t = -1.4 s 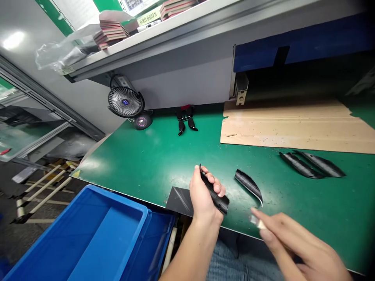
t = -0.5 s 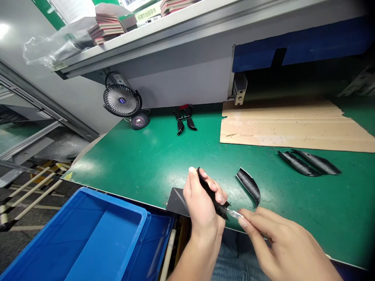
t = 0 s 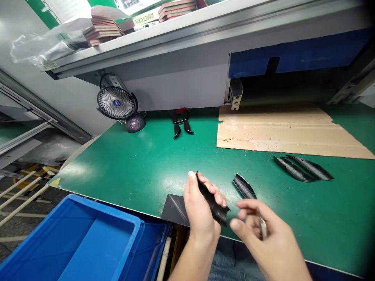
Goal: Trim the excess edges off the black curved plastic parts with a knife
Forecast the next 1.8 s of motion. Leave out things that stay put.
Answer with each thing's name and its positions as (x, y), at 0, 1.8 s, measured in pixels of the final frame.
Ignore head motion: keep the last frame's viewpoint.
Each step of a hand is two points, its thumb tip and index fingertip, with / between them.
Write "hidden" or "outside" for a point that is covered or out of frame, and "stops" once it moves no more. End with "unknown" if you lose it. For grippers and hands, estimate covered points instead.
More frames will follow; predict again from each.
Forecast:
black curved plastic part: (212, 201) (202, 179)
black curved plastic part: (244, 187) (208, 206)
cream utility knife: (262, 225) (258, 252)
left hand: (196, 175)/(205, 184) (187, 172)/(201, 185)
right hand: (231, 222)/(235, 215) (245, 254)/(228, 238)

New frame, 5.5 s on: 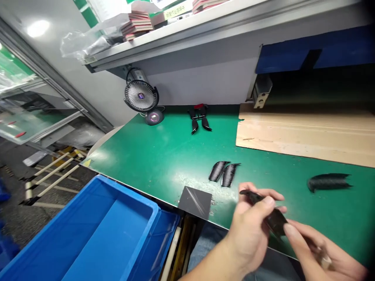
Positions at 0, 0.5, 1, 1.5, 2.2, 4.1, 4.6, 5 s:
black curved plastic part: (267, 212) (233, 203) (235, 214) (236, 218) (237, 208) (258, 199) (274, 212) (272, 198)
cream utility knife: (322, 256) (273, 237) (265, 237) (266, 235) (310, 249) (373, 271) outside (356, 240)
left hand: (272, 199)/(260, 193) (202, 177)/(215, 197) (204, 187)/(223, 210) (206, 192)/(225, 216) (211, 176)/(220, 200) (239, 174)/(249, 187) (261, 193)/(280, 195) (265, 177)/(259, 177)
right hand: (283, 233)/(284, 223) (272, 244)/(260, 222) (264, 234)/(248, 211) (267, 240)/(250, 214) (287, 243)/(296, 222) (311, 233)/(323, 210) (318, 221)/(332, 215) (314, 216)/(312, 215)

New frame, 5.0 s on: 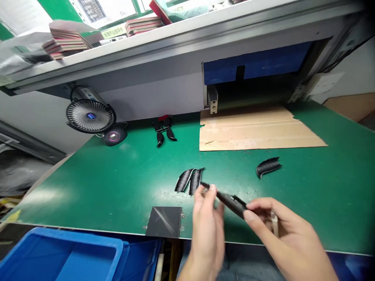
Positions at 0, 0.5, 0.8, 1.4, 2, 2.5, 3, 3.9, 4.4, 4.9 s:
black curved plastic part: (195, 180) (195, 180) (195, 180) (195, 180) (195, 180) (195, 180) (195, 180) (195, 180) (222, 230) outside
black curved plastic part: (227, 201) (256, 184) stops
black curved plastic part: (268, 166) (271, 161) (264, 154) (195, 217) (197, 225) (199, 222) (202, 225) (242, 183) stops
cream utility knife: (274, 224) (287, 156) (302, 168) (228, 226) (225, 224) (228, 222) (256, 246) hidden hidden hidden
left hand: (208, 186)/(207, 187) (238, 191)/(221, 180) (252, 195)/(214, 167) (169, 190)/(173, 215) (168, 198)/(175, 229) (171, 196)/(178, 226) (175, 192)/(181, 221) (205, 208)/(202, 203) (196, 243)/(201, 237) (135, 263)/outside
right hand: (248, 213)/(249, 210) (282, 157)/(282, 154) (280, 165)/(283, 168) (220, 240)/(213, 214) (216, 236)/(205, 218) (227, 236)/(216, 221) (225, 227)/(224, 230) unknown

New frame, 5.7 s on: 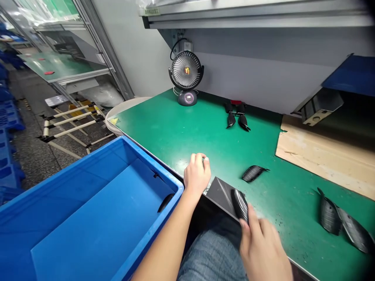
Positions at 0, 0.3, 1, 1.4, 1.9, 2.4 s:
black curved plastic part: (240, 205) (240, 205) (232, 192) (240, 204) (235, 189) (290, 201)
left hand: (205, 161)/(206, 160) (206, 160)/(206, 162) (206, 161)/(207, 163) (208, 161)/(207, 164) (209, 161)/(209, 164) (256, 166)/(256, 165)
right hand: (242, 224)/(250, 205) (241, 222)/(249, 202) (245, 227)/(240, 202) (240, 217)/(246, 198) (242, 217)/(247, 200) (302, 214)/(296, 200)

